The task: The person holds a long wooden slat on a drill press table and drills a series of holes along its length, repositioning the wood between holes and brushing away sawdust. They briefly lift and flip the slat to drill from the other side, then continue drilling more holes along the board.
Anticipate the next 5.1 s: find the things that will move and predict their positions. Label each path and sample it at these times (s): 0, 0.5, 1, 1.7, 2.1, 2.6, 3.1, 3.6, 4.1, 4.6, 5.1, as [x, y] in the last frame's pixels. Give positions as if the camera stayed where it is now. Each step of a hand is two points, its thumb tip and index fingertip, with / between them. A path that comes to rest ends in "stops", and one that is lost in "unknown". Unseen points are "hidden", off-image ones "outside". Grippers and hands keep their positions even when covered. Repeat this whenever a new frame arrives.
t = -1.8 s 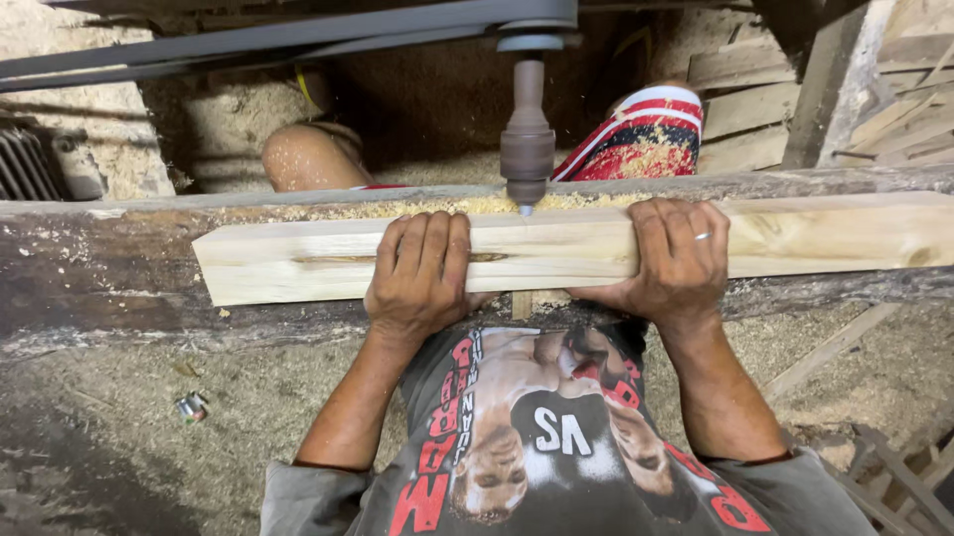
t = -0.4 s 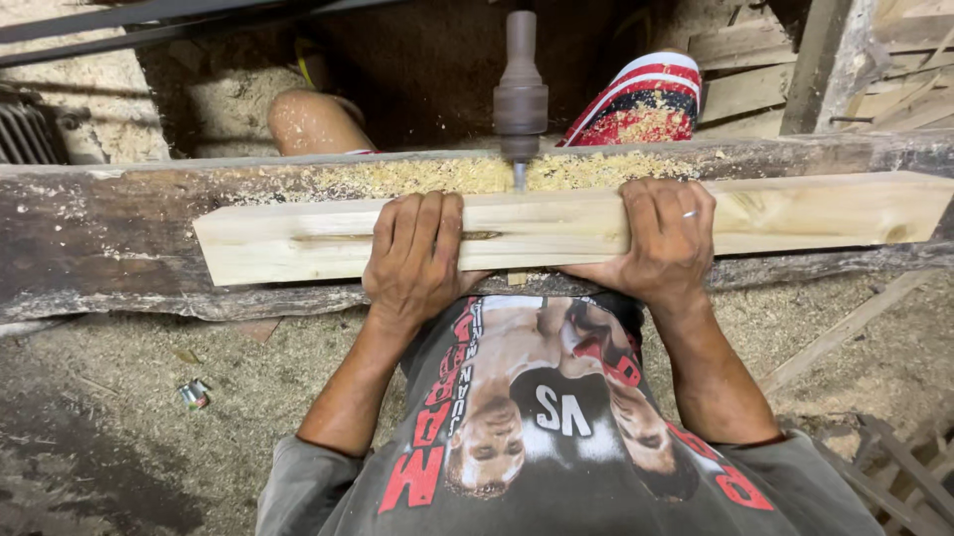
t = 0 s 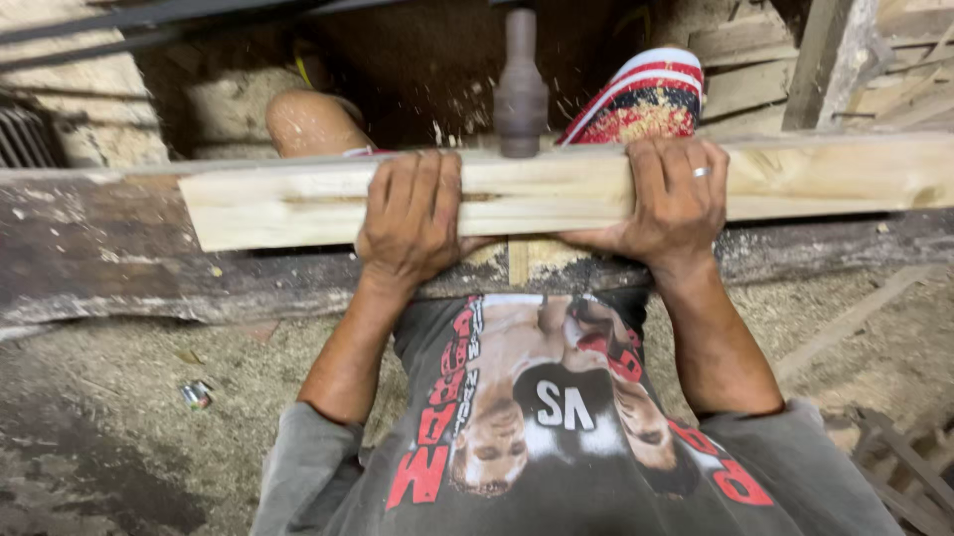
long pale wooden slat: [572, 191] [574, 242] [567, 239] [557, 234] [558, 230] [551, 229] [561, 217] [559, 202] [548, 198] [556, 243] [552, 238]
left hand: [507, 220]/[445, 151] [480, 266]/[446, 216] [472, 257]/[442, 212] [457, 247]/[442, 206] [453, 232]/[440, 199] [451, 232]/[438, 196] [449, 222]/[438, 185] [452, 215]/[436, 172] [480, 228]/[425, 168] [466, 258]/[422, 212] [441, 246]/[419, 210]
right hand: [550, 224]/[634, 149] [558, 279]/[622, 207] [588, 270]/[664, 204] [590, 271]/[666, 200] [584, 265]/[665, 199] [581, 266]/[663, 202] [582, 248]/[667, 183] [586, 235]/[670, 163] [594, 226]/[673, 158] [576, 271]/[653, 207] [573, 271]/[653, 203]

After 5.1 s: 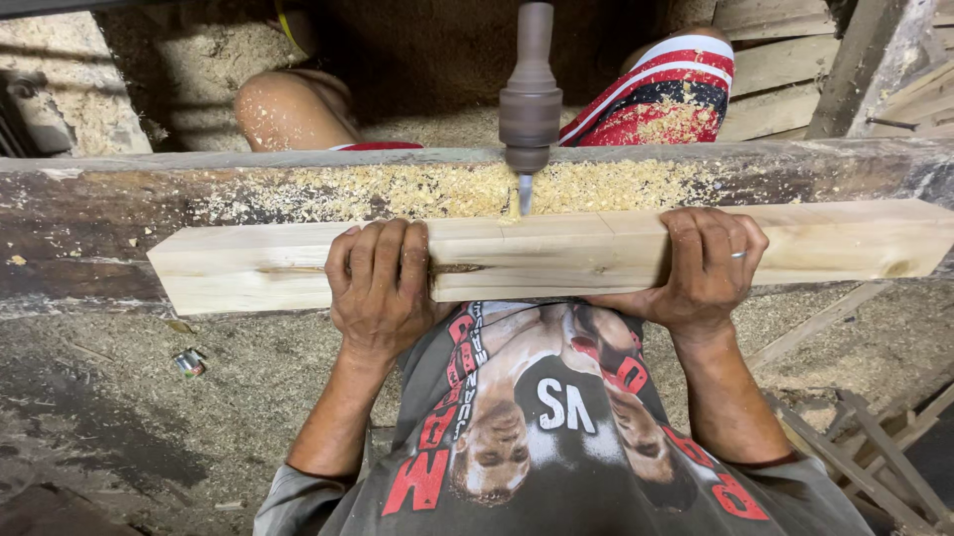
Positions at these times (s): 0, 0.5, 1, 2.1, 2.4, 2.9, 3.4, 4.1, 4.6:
long pale wooden slat: [558, 255] [555, 248] [553, 246] [550, 230] [555, 219] [554, 208] [554, 258] [543, 254] [543, 251]
left hand: [438, 258]/[416, 221] [445, 252]/[414, 213] [444, 249]/[416, 212] [456, 235]/[414, 191] [441, 222]/[412, 176] [465, 225]/[410, 175] [474, 275]/[435, 221] [442, 254]/[436, 219] [445, 250]/[437, 215]
right hand: [577, 287]/[669, 222] [579, 283]/[668, 218] [581, 281]/[670, 212] [580, 260]/[677, 194] [579, 248]/[679, 178] [582, 241]/[684, 170] [567, 288]/[659, 224] stops

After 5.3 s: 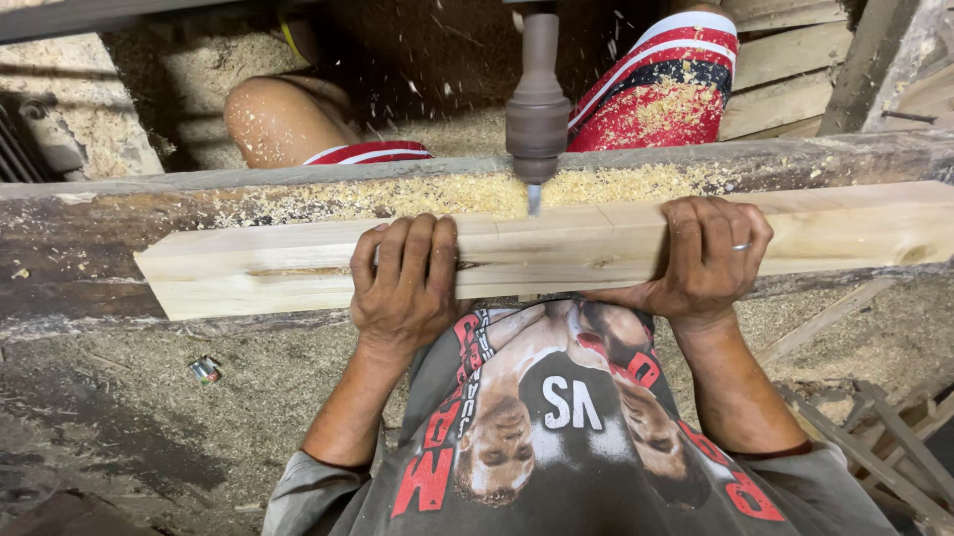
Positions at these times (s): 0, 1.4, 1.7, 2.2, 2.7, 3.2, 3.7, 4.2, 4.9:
left hand: [450, 256]/[442, 217] [493, 260]/[440, 211] [474, 281]/[436, 243] [438, 269]/[433, 238] [441, 266]/[432, 231] [448, 268]/[432, 230] [443, 259]/[431, 223] [451, 257]/[429, 210] [476, 261]/[431, 216]
right hand: [574, 282]/[669, 213] [581, 275]/[674, 201] [580, 300]/[659, 226] [597, 295]/[686, 221] [594, 289]/[686, 222] [595, 285]/[687, 219] [595, 285]/[687, 214] [599, 272]/[694, 197] [599, 275]/[698, 205]

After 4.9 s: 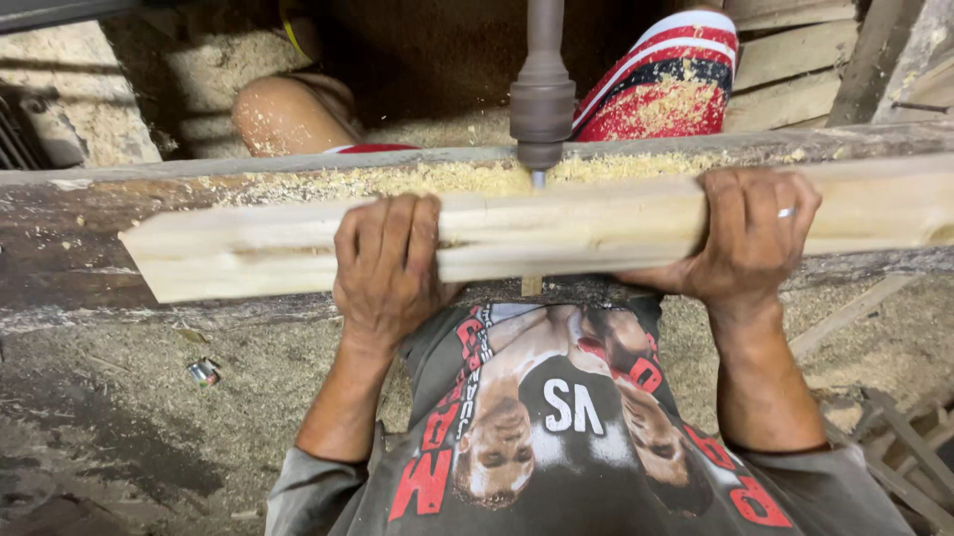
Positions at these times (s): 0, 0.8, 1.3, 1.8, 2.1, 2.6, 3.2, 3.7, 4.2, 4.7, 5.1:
long pale wooden slat: [552, 231] [541, 262] [534, 257] [537, 255] [538, 253] [540, 245] [540, 219] [542, 271] [535, 268] [530, 262] [530, 261]
left hand: [474, 245]/[428, 196] [452, 276]/[421, 230] [429, 262]/[420, 224] [439, 262]/[419, 219] [433, 262]/[418, 219] [430, 253]/[417, 205] [448, 232]/[409, 181] [466, 284]/[411, 240] [448, 282]/[429, 236] [436, 265]/[431, 227] [434, 258]/[431, 223]
right hand: [601, 260]/[703, 187] [585, 289]/[677, 222] [588, 288]/[681, 219] [587, 287]/[680, 218] [583, 283]/[681, 218] [588, 272]/[684, 203] [592, 235]/[699, 168] [577, 296]/[669, 227] stops

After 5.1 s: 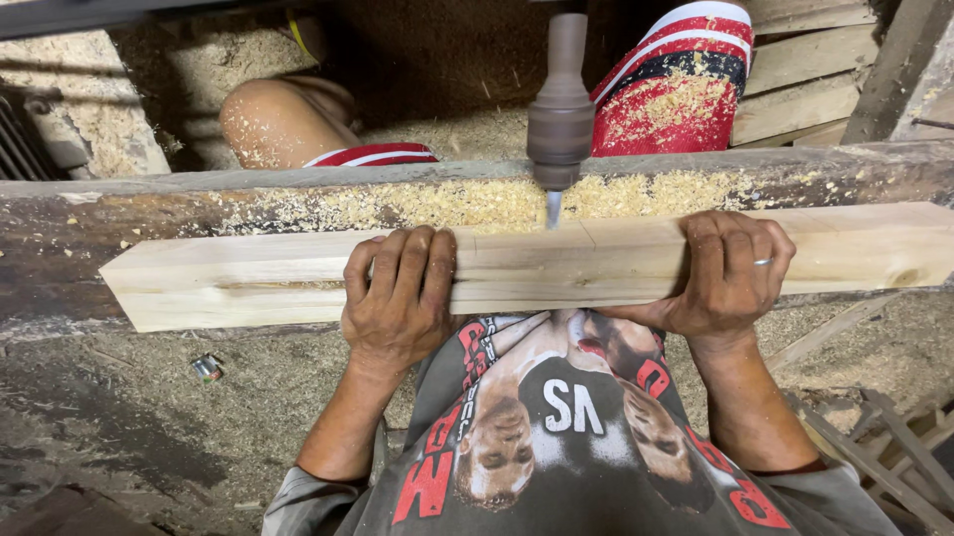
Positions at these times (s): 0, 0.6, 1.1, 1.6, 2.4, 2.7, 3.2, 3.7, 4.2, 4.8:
long pale wooden slat: [541, 266] [540, 264] [544, 248] [544, 230] [539, 276] [537, 272] [538, 270] [531, 268] [528, 264] [529, 239]
left hand: [443, 264]/[440, 228] [440, 260]/[438, 223] [444, 244]/[434, 206] [486, 242]/[432, 189] [463, 288]/[431, 243] [448, 281]/[429, 237] [454, 277]/[428, 236] [451, 280]/[427, 232] [441, 272]/[426, 225] [438, 242]/[423, 201]
right hand: [588, 296]/[685, 229] [586, 294]/[687, 223] [589, 283]/[697, 208] [595, 256]/[705, 183] [581, 312]/[676, 240] [582, 309]/[676, 233] [578, 297]/[678, 231] [576, 295]/[676, 230] [579, 296]/[681, 223] [584, 269]/[691, 189]

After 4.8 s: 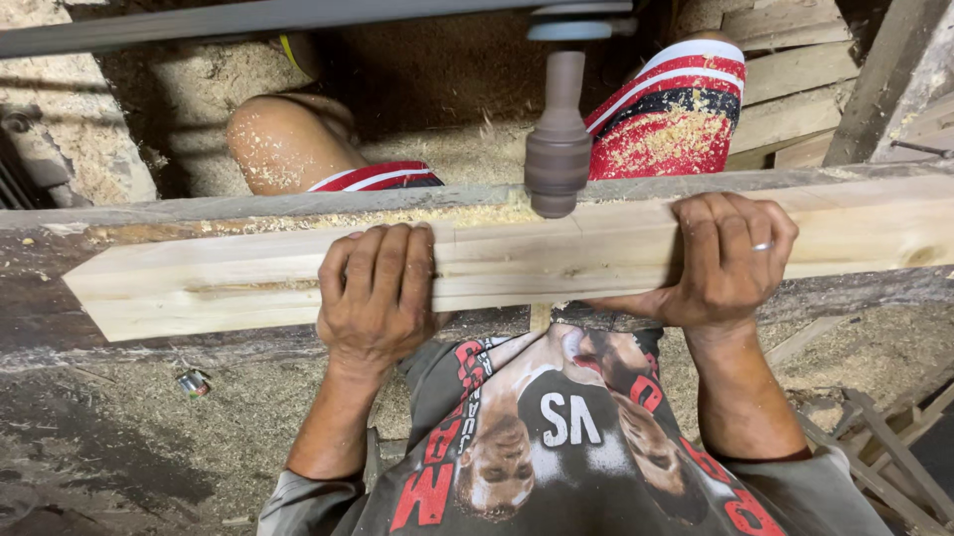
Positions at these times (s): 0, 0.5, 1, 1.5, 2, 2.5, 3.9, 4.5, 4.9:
long pale wooden slat: [525, 261] [522, 279] [518, 299] [509, 296] [507, 295] [506, 294] [519, 259] [518, 286] [487, 282]
left hand: [433, 264]/[417, 224] [451, 285]/[421, 241] [440, 306]/[413, 266] [439, 310]/[410, 258] [438, 309]/[412, 253] [426, 295]/[412, 250] [460, 279]/[401, 218] [457, 297]/[408, 247] [462, 282]/[423, 222]
right hand: [579, 289]/[683, 211] [571, 311]/[671, 238] [562, 331]/[655, 264] [561, 330]/[659, 260] [559, 328]/[656, 261] [559, 321]/[658, 260] [563, 283]/[669, 210] [565, 312]/[659, 251] [562, 321]/[655, 276]

